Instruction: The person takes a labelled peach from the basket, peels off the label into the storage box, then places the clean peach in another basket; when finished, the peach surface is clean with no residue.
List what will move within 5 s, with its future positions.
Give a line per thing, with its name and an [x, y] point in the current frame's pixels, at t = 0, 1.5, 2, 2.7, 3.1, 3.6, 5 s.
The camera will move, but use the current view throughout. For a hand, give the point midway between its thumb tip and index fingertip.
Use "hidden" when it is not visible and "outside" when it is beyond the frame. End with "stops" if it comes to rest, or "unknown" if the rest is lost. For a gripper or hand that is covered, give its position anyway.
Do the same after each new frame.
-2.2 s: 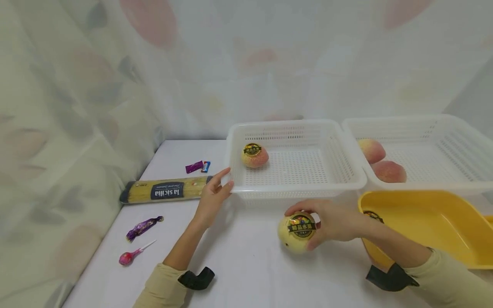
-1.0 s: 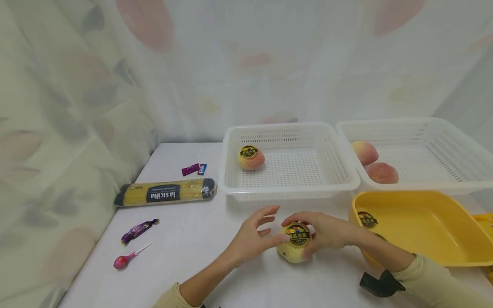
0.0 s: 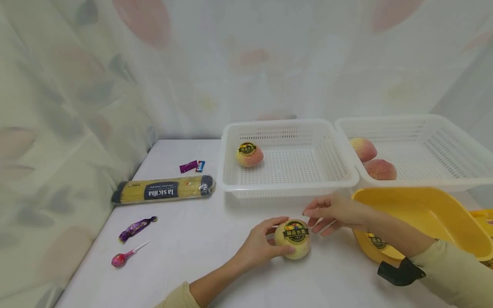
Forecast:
black and gold fruit label: [295, 232] [310, 220] [367, 206] [391, 218] stops
right hand: [301, 215] [309, 214] [369, 201] [391, 216] [389, 214] [388, 213] [304, 224]

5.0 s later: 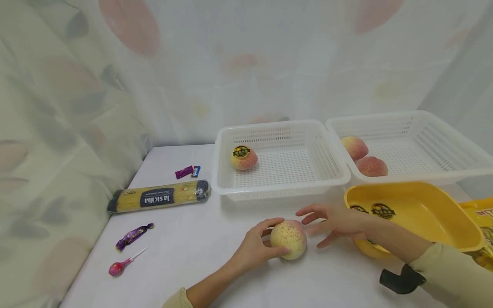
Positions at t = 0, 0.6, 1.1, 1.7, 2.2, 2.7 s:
yellow-pink peach: [288, 240] [288, 240] [289, 239] [289, 239] [290, 239] [323, 183]
left hand: [283, 235] [281, 236] [230, 185] [214, 178] stops
right hand: [298, 223] [282, 231] [282, 231] [282, 229] [285, 229] [322, 175]

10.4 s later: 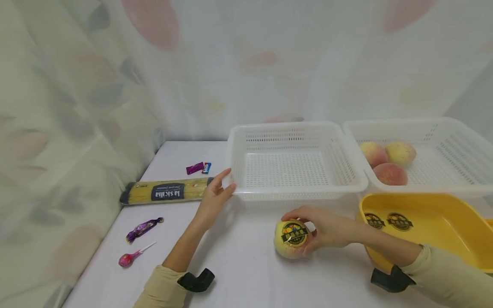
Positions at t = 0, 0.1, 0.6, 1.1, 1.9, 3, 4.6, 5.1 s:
black and gold fruit label: hidden [294, 235] [292, 235] [293, 236] [291, 237] [292, 236] hidden [414, 244]

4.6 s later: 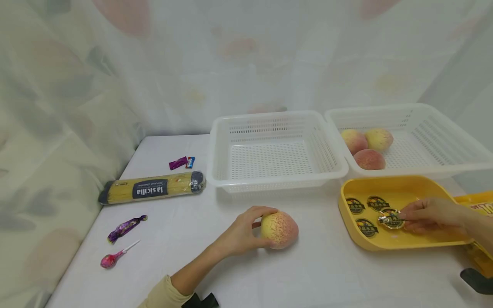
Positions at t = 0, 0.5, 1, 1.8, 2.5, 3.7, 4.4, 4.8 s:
yellow-pink peach: [280, 230] [280, 230] [280, 231] [280, 231] [279, 231] [279, 231] [296, 202] [355, 147]
left hand: [271, 229] [271, 229] [271, 229] [272, 230] [271, 230] [213, 172] stops

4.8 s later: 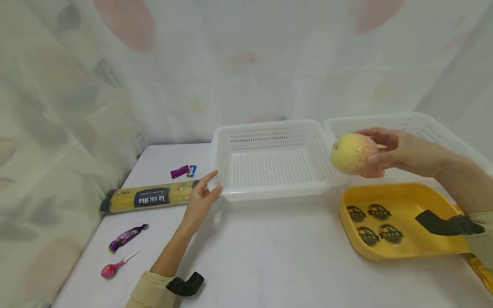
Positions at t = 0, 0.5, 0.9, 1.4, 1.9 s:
yellow-pink peach: [354, 154] [401, 146] [404, 160] [399, 166] [397, 167]
right hand: [355, 151] [401, 142] [401, 154] [397, 161] [396, 161]

